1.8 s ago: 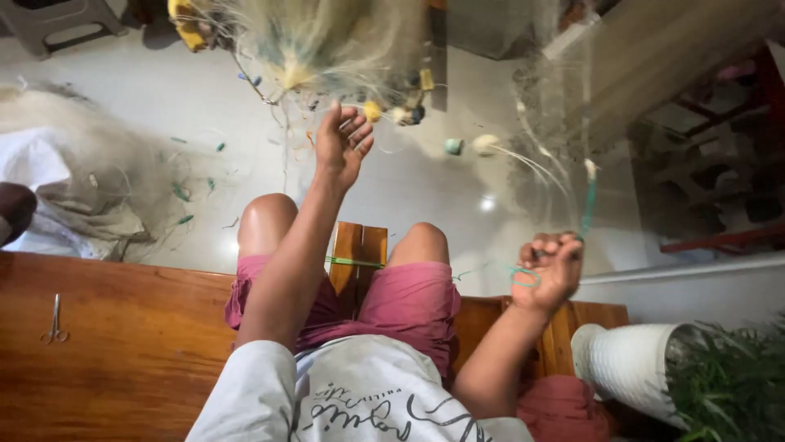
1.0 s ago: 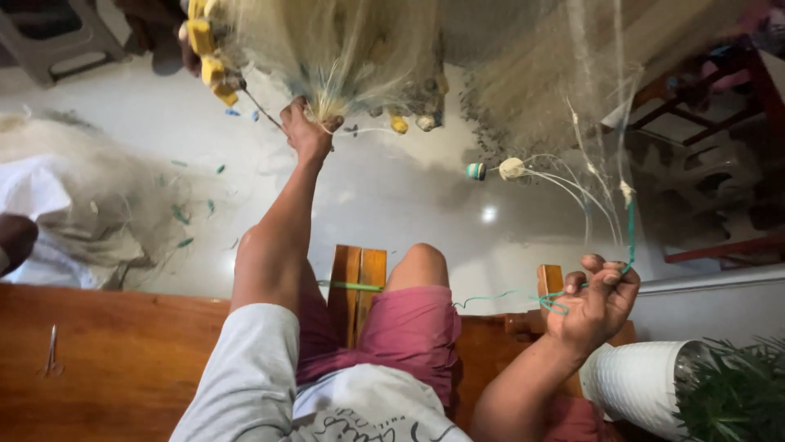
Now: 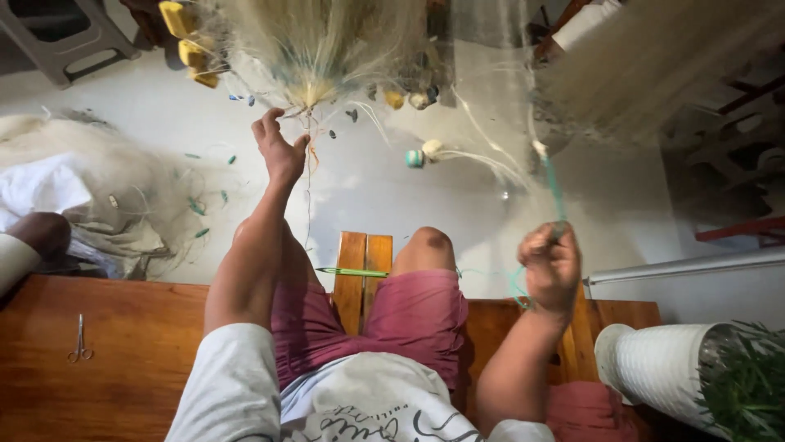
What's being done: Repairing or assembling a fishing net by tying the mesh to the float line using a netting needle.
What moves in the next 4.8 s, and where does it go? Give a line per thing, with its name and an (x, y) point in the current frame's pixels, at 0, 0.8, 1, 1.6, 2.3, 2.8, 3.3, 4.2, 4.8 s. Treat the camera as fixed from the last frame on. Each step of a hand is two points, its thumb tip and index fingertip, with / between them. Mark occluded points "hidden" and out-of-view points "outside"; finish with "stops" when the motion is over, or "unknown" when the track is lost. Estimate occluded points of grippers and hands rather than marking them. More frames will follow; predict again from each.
pale nylon fishing net with floats: (316, 49) (331, 43) (337, 42) (374, 48) (321, 105) (307, 127) (321, 128) (309, 122) (304, 117)
green cord: (557, 203) (649, 232) (647, 230) (590, 211) (408, 256) (430, 257) (381, 189) (365, 157) (420, 107)
beige tie string: (309, 184) (309, 184) (309, 184) (309, 184) (311, 247) (306, 267) (320, 263) (311, 251) (301, 237)
left hand: (308, 137)/(281, 111) (329, 122)/(313, 96) (336, 122)/(325, 102) (360, 93)/(342, 87) (311, 162)/(305, 160) (315, 203)/(309, 195) (349, 223)/(315, 176) (342, 211)/(318, 170) (313, 192)/(311, 175)
right hand: (534, 236)/(539, 238) (627, 276)/(607, 284) (627, 277)/(606, 283) (574, 242)/(555, 247) (375, 239)/(372, 241) (398, 236)/(379, 253) (351, 202)/(358, 194) (323, 189)/(326, 190) (377, 140)/(384, 148)

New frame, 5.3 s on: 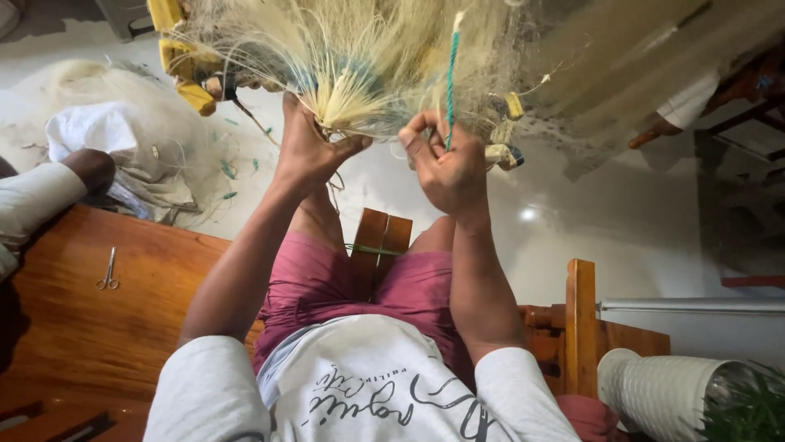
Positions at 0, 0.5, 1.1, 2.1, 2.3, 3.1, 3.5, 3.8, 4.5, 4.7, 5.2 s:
pale nylon fishing net with floats: (350, 64) (335, 65) (338, 65) (333, 69) (334, 71) (335, 80) (335, 82) (338, 84) (332, 78) (332, 76) (327, 74)
green cord: (450, 92) (453, 89) (395, 89) (441, 80) (450, 91) (400, 108) (381, 120) (369, 119) (376, 110) (381, 109) (376, 125)
beige tie string: (336, 184) (333, 195) (335, 196) (327, 181) (328, 179) (334, 189) (332, 186) (329, 185) (322, 175) stops
left hand: (370, 142)/(330, 95) (340, 130)/(332, 105) (341, 129)/(331, 90) (324, 134)/(315, 130) (330, 120)/(325, 120) (326, 140)/(308, 132) (321, 139)/(312, 128) (317, 138)/(304, 133) (329, 122)/(314, 98) (319, 121)/(306, 110) (317, 113)/(315, 107)
right hand: (400, 132)/(406, 135) (390, 137)/(399, 145) (373, 115)/(376, 105) (408, 103)/(411, 102) (407, 116)/(423, 125) (416, 127)/(416, 122) (387, 150)/(376, 130) (404, 154)/(385, 141) (407, 149)/(388, 98) (411, 151)/(397, 109) (404, 170)/(384, 131)

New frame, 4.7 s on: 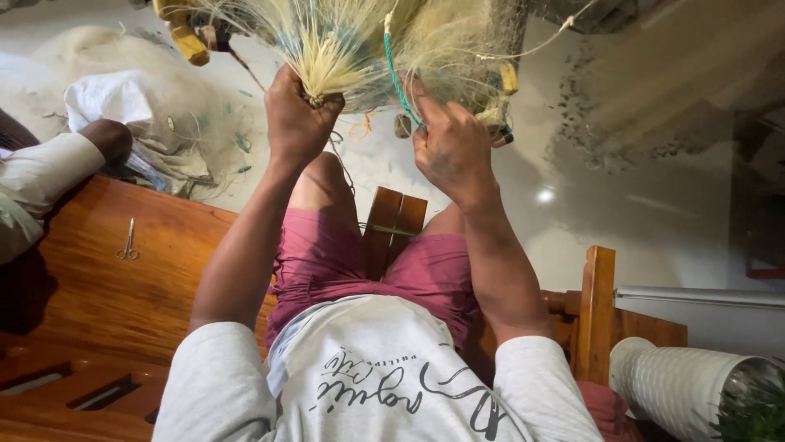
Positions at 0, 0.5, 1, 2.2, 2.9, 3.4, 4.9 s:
pale nylon fishing net with floats: (346, 47) (341, 44) (357, 54) (370, 63) (372, 65) (394, 66) (441, 82)
green cord: (397, 83) (392, 101) (388, 90) (401, 83) (485, 75) (546, 100) (461, 159)
beige tie string: (336, 147) (332, 148) (330, 166) (351, 182) (355, 185) (375, 188) (408, 197)
left hand: (331, 96)/(318, 83) (329, 88)/(328, 80) (344, 127)/(338, 98) (382, 141)/(375, 114) (358, 135)/(356, 133) (401, 142)/(389, 135) (435, 169)/(439, 152)
right hand: (428, 130)/(415, 85) (420, 151)/(400, 108) (410, 136)/(406, 78) (387, 126)/(399, 100) (463, 98)/(466, 97) (496, 158)/(554, 119) (424, 160)/(442, 174)

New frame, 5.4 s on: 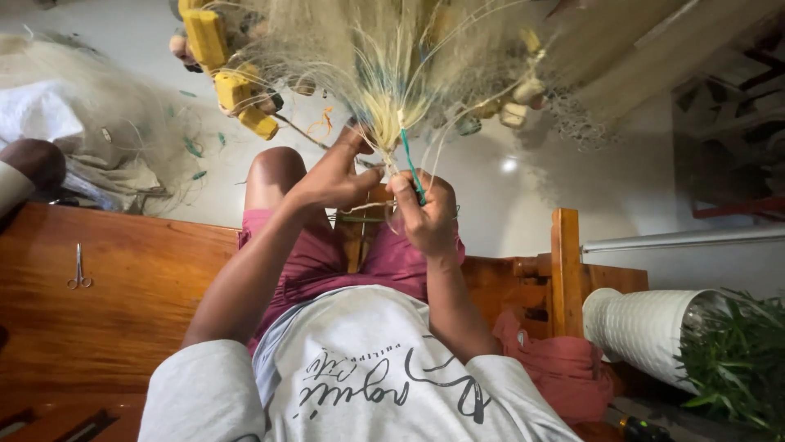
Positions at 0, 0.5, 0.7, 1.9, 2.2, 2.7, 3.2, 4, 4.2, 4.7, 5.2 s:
pale nylon fishing net with floats: (374, 64) (369, 71) (358, 71) (367, 65) (370, 66) (372, 66) (358, 62) (313, 55) (314, 52) (352, 63) (388, 70)
green cord: (411, 166) (412, 166) (402, 169) (449, 149) (446, 160) (416, 140) (424, 136) (671, 164) (621, 155) (555, 151) (414, 156)
beige tie string: (388, 194) (392, 202) (383, 200) (378, 194) (369, 188) (386, 184) (366, 177) (518, 150) (495, 166) (382, 205) (378, 170)
left hand: (383, 171)/(385, 122) (389, 176)/(380, 121) (398, 159)/(375, 114) (365, 138)/(352, 96) (360, 118)/(359, 94) (371, 134)/(378, 111) (360, 125)/(355, 124) (297, 124)/(300, 105) (303, 127)/(305, 109) (348, 138)/(347, 112) (386, 149)/(393, 119)
right hand: (398, 177)/(388, 191) (392, 179)/(385, 197) (380, 184)/(377, 203) (422, 165)/(427, 166) (403, 181)/(410, 177) (396, 159)/(396, 149) (398, 151)/(396, 139) (654, 178)/(654, 181) (578, 176)/(603, 161) (524, 173)/(575, 173) (375, 170)/(392, 159)

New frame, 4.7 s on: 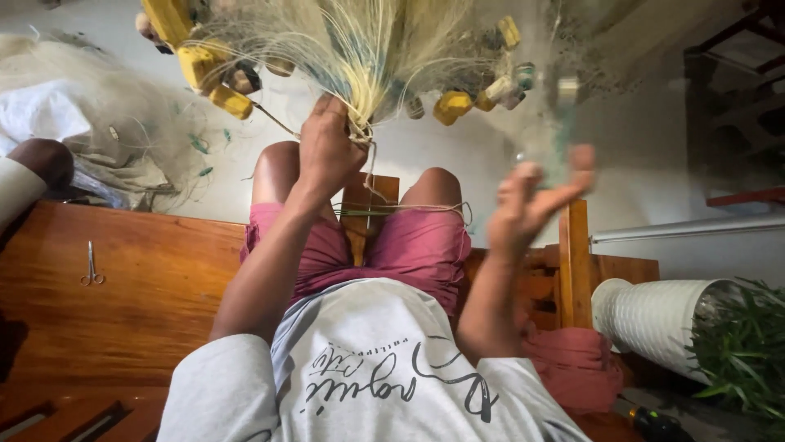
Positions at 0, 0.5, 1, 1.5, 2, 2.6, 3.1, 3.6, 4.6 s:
pale nylon fishing net with floats: (353, 55) (390, 62) (405, 67) (405, 70) (397, 68) (379, 53) (342, 27) (371, 36) (349, 13)
green cord: (562, 141) (417, 149) (424, 161) (411, 179) (424, 205) (438, 123) (448, 151) (436, 129) (493, 143)
beige tie string: (386, 199) (381, 164) (390, 162) (399, 178) (393, 183) (401, 148) (397, 141) (396, 170) (358, 125)
left hand: (351, 132)/(349, 106) (389, 142)/(395, 111) (415, 159)/(406, 151) (410, 176)/(388, 177) (398, 189)/(405, 153) (396, 141)/(395, 131) (358, 71)/(364, 76) (391, 103)/(384, 99) (393, 65)/(386, 73)
right hand: (529, 165)/(582, 164) (377, 164)/(395, 153) (395, 147)/(397, 143) (411, 159)/(405, 151) (407, 153)/(400, 145) (421, 152)/(410, 158) (431, 180)/(420, 181) (400, 158)/(402, 138) (459, 144)/(474, 126)

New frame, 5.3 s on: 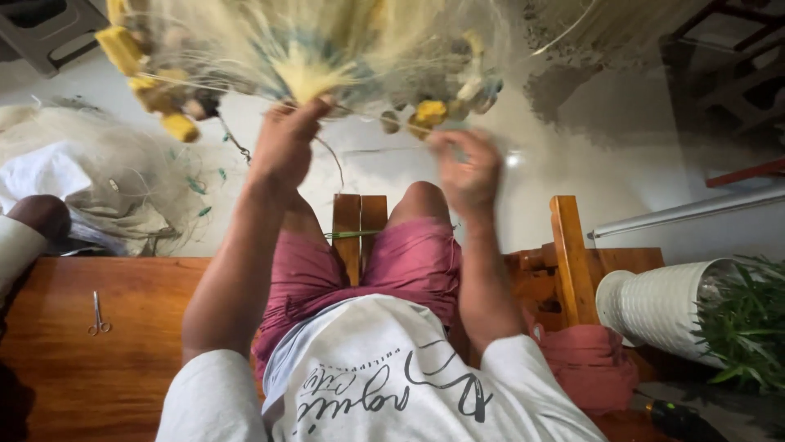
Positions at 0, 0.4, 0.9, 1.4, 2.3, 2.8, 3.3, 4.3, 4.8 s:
pale nylon fishing net with floats: (300, 49) (285, 53) (334, 63) (336, 64) (331, 56) (280, 45) (290, 54) (278, 32) (249, 39)
green cord: (459, 152) (497, 113) hidden hidden (406, 146) (557, 118) (471, 154) (524, 113) (531, 142)
beige tie string: (335, 157) (313, 164) (355, 160) (352, 163) (359, 164) (488, 144) (364, 202) (456, 116) (498, 187)
left hand: (342, 98)/(337, 98) (315, 100)/(325, 93) (369, 125)/(362, 111) (370, 125)/(368, 119) (378, 110)/(373, 95) (304, 74)/(324, 75) (324, 101)/(315, 117) (306, 84)/(302, 89) (286, 98)/(277, 82)
right hand: (432, 136)/(432, 139) (462, 155)/(477, 134) (360, 129)/(359, 120) (361, 138)/(365, 127) (381, 131)/(383, 131) (543, 130)/(537, 123) (440, 155)/(443, 140) (516, 135)/(518, 129) (524, 174)/(535, 161)

